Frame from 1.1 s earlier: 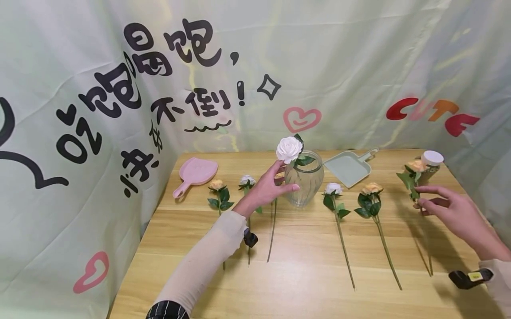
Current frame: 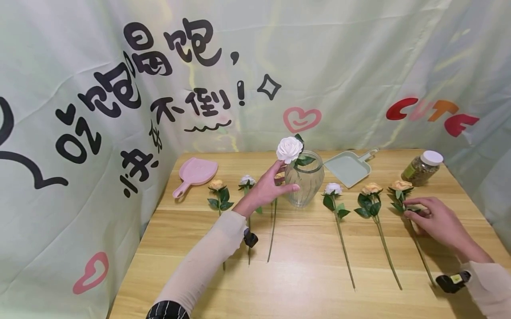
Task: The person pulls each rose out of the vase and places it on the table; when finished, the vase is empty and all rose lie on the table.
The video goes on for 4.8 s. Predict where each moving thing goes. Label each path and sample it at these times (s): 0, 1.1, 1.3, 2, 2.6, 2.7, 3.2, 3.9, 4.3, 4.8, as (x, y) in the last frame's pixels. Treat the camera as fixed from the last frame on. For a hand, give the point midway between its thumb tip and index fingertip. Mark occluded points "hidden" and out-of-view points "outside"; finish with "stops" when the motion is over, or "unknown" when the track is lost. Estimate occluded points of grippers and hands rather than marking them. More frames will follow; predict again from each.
large white rose: (295, 158) (295, 158) (295, 158) (295, 159) (307, 145) (312, 141) (319, 134) (321, 125) (381, 91) (487, 103)
right hand: (410, 208) (357, 146) (341, 146) (301, 159) (310, 141) (316, 133) (324, 133) (320, 127) (376, 93) (478, 110)

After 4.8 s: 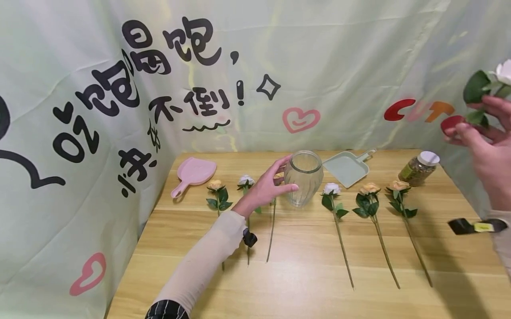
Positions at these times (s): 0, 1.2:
large white rose: (484, 105) (462, 214)
right hand: (475, 112) (464, 211)

